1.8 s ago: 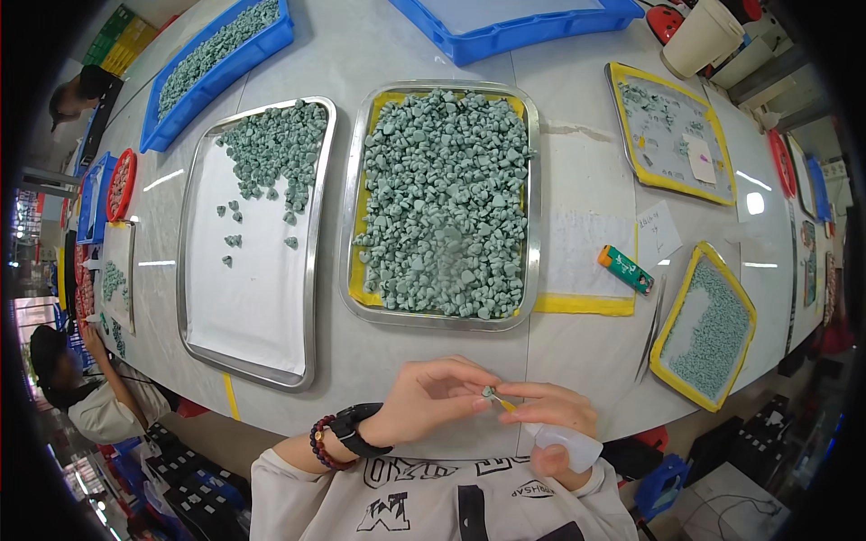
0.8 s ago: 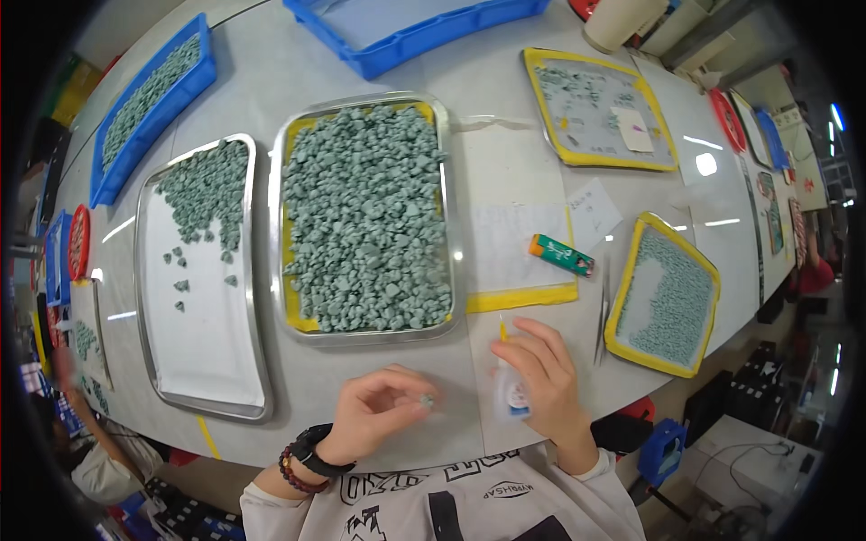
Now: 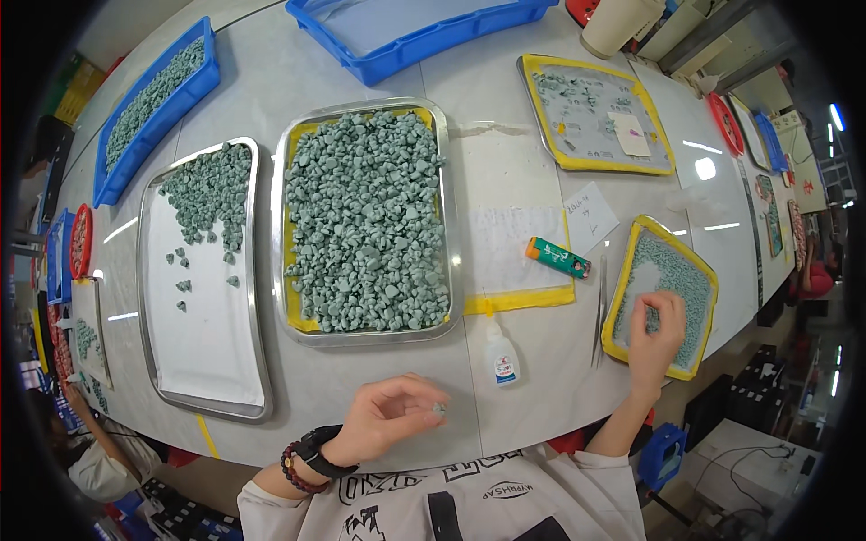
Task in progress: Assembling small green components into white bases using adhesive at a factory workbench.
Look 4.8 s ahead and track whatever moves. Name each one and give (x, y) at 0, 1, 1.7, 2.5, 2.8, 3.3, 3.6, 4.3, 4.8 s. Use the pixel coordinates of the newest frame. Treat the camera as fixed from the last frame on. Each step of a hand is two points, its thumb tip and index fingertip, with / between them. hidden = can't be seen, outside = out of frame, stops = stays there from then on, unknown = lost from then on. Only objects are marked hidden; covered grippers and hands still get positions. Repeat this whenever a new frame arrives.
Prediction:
small green molded piece: (438, 408) (442, 422) (435, 434) (420, 392) (430, 400) (443, 425) (438, 424) (437, 425) (431, 429)
tiny green component: hidden hidden hidden (502, 434) (488, 434) (462, 432) hidden hidden hidden
left hand: (434, 417)/(442, 399) (443, 435)/(463, 412) (444, 443)/(465, 421) (419, 400)/(431, 385) (426, 406)/(440, 394) (441, 430)/(462, 410) (442, 436)/(460, 412) (443, 433)/(455, 418) (440, 438)/(448, 424)
right hand: (642, 302)/(645, 304) (469, 414)/(463, 406) (462, 432)/(479, 417) (523, 432)/(529, 427) (516, 441)/(514, 437) (475, 435)/(474, 430) (468, 432)/(467, 425) (471, 428)/(469, 425) (466, 431)/(462, 429)

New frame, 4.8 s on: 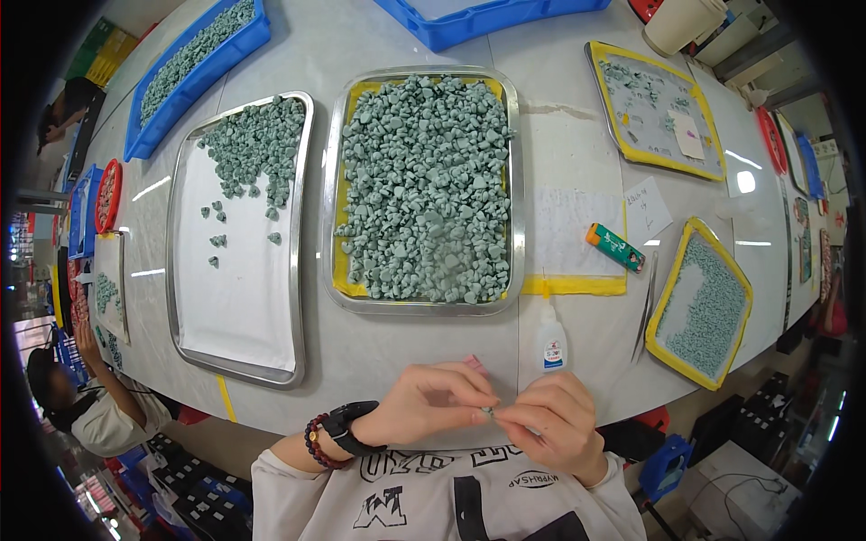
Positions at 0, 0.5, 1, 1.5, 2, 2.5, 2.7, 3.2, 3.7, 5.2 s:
white glue bottle with yellow nozzle: (551, 339) (551, 339) (551, 339) (551, 339) (551, 339) (551, 339) (551, 339) (578, 389) (564, 432) (549, 422)
small green molded piece: (487, 411) (488, 409) (488, 405) (481, 400) (485, 399) (307, 280) (256, 236) stops
left hand: (479, 421)/(490, 407) (478, 416)/(488, 405) (477, 414)/(491, 399) (472, 408)/(484, 390) (470, 407)/(487, 389) (313, 321)/(316, 300) (295, 277)/(299, 257) (392, 367)/(398, 353) (468, 372)/(483, 348) (465, 382)/(476, 357)
right hand: (505, 416)/(504, 414) (502, 411)/(505, 406) (504, 408)/(504, 401) (498, 404)/(497, 396) (499, 404)/(503, 399) (541, 399)/(557, 371) (555, 382)/(565, 335) (547, 409)/(576, 371) (544, 460)/(534, 385) (531, 448)/(505, 388)

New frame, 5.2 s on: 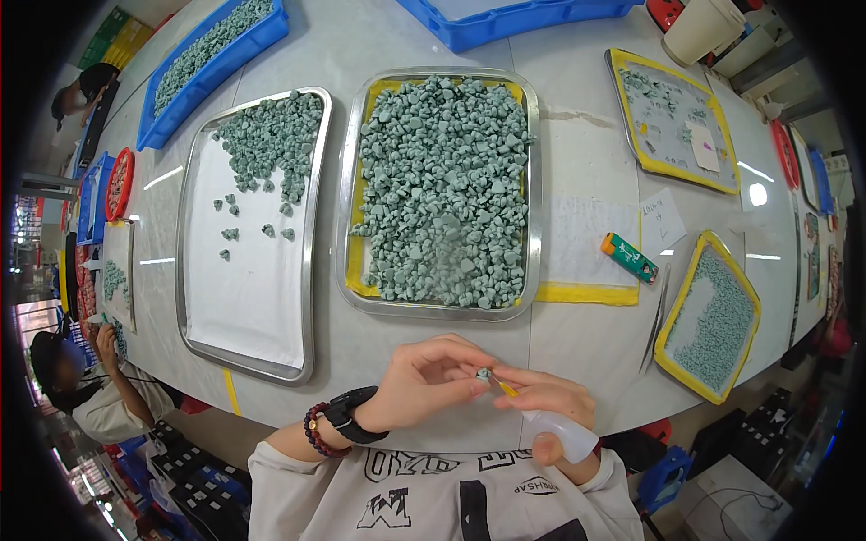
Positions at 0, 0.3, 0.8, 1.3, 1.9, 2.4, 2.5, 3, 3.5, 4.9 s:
white glue bottle with yellow nozzle: (558, 431) (573, 434) (557, 343) stops
small green molded piece: (483, 375) (486, 372) (477, 374) (487, 378) (498, 388) (495, 394) (495, 393) (494, 386) (494, 389) (491, 394)
left hand: (474, 387)/(487, 362) (475, 390)/(490, 362) (467, 387)/(481, 365) (472, 392)/(491, 367) (480, 395)/(494, 382) (481, 401)/(486, 396) (481, 402)/(485, 397) (483, 398)/(498, 381) stops
right hand: (538, 456)/(515, 395) (530, 432)/(529, 389) (663, 327)/(669, 317) (692, 310)/(698, 307) (516, 393)/(509, 386) (507, 401)/(506, 392) (506, 401)/(506, 392) (513, 400)/(516, 396) unknown

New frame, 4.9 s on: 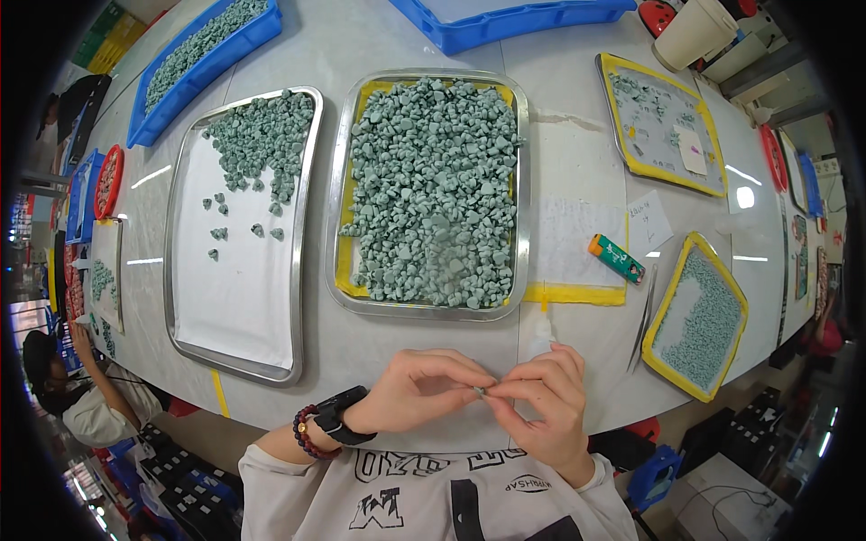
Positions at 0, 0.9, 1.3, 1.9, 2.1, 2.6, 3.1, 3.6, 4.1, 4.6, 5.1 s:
white glue bottle with yellow nozzle: (544, 338) (544, 338) (544, 338) (544, 338) (544, 338) (544, 338) (546, 371) (582, 439) (564, 431) stops
small green molded piece: (480, 392) (477, 398) (480, 392) (483, 395) (479, 392) (335, 322) (222, 247) stops
small green molded piece: hidden hidden hidden hidden hidden hidden (359, 274) (418, 327) (480, 380) stops
left hand: (469, 398)/(488, 383) (468, 407)/(486, 387) (470, 401)/(489, 376) (468, 401)/(485, 389) (467, 397)/(486, 381) (375, 343)/(391, 319) (351, 283)/(360, 263) (459, 384)/(478, 375) (471, 393)/(484, 363) stops
right hand: (496, 398)/(499, 393) (497, 406)/(496, 402) (497, 403)/(501, 394) (493, 399)/(497, 393) (490, 397)/(496, 391) (549, 380)/(570, 348) (524, 396)/(538, 348) (545, 466)/(565, 399) (561, 457)/(521, 406) (548, 447)/(515, 403) (550, 450)/(517, 403)

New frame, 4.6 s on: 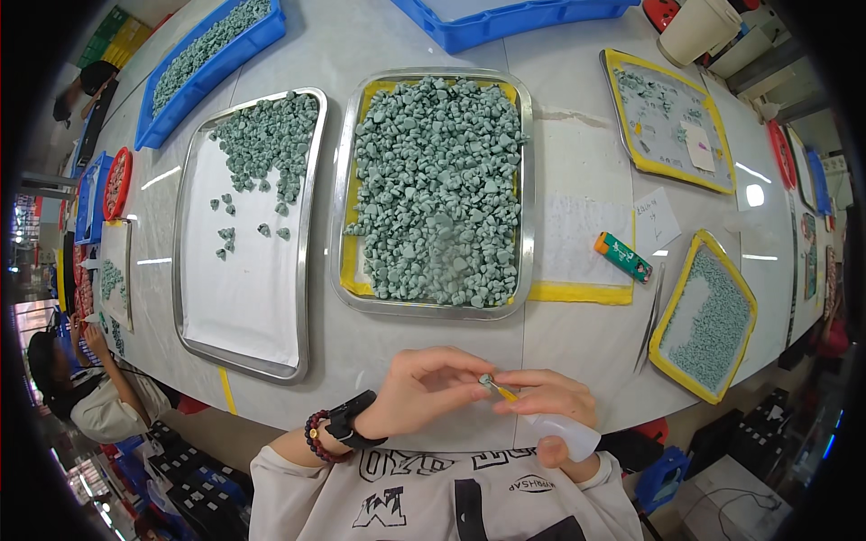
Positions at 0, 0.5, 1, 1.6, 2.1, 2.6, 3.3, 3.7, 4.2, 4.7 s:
white glue bottle with yellow nozzle: (560, 431) (563, 431) (565, 375) (557, 345) stops
small green molded piece: (486, 381) (484, 381) (461, 371) (462, 371) (491, 393) stops
left hand: (478, 393)/(488, 366) (476, 392)/(486, 366) (459, 379)/(468, 356) (460, 382)/(471, 359) (480, 402)/(491, 380) (478, 400)/(492, 383) (471, 400)/(489, 387) (469, 395)/(488, 383) stops
right hand: (549, 448)/(518, 402) (551, 451)/(520, 403) (561, 361)/(561, 339) (686, 305)/(690, 296) (514, 406)/(507, 396) (504, 410)/(496, 395) (499, 400)/(503, 395) (498, 396)/(503, 390) (495, 400)/(500, 392) (500, 394)/(506, 388)

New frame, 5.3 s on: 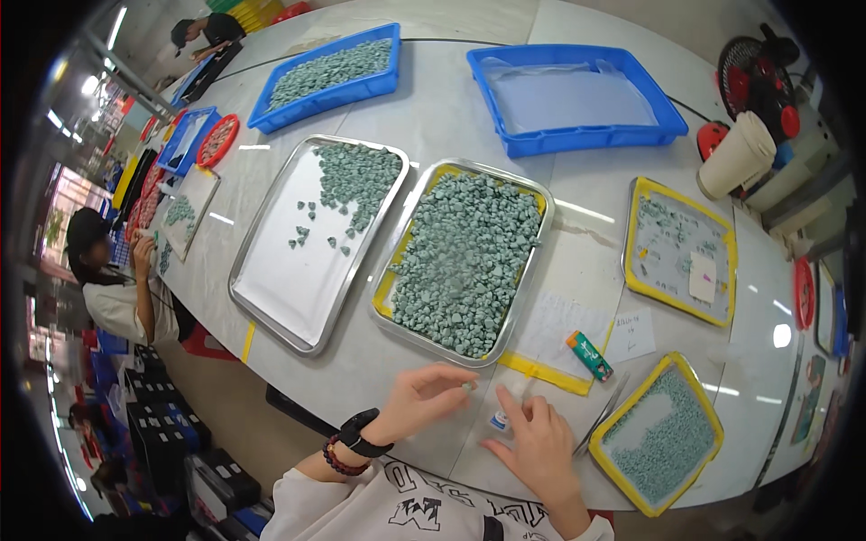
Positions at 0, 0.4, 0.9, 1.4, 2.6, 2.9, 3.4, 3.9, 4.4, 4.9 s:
white glue bottle with yellow nozzle: (505, 413) (523, 427) (521, 458) (456, 467) (482, 434) (484, 430) (484, 437) (491, 447) (522, 396) (522, 396)
small green molded piece: (471, 385) (352, 253) stops
small green molded piece: hidden hidden hidden (441, 434) (462, 409) (462, 410) (461, 411) (462, 414) (448, 407) (451, 413)
left hand: (459, 393)/(468, 377) (336, 311)/(338, 292) (394, 273)/(401, 263) (432, 440)/(447, 428) (448, 416)/(468, 399) (448, 416)/(467, 400) (448, 417)/(466, 402) (448, 419)/(465, 406) (439, 410)/(449, 398) (442, 415)/(452, 406)
right hand: (494, 442)/(510, 397) (506, 448)/(520, 412) (499, 439)/(535, 438) (446, 456)/(446, 449) (479, 473)/(476, 424) (479, 462)/(476, 422) (473, 466)/(475, 426) (467, 473)/(481, 431) (603, 429)/(603, 417) (639, 424)/(644, 418)

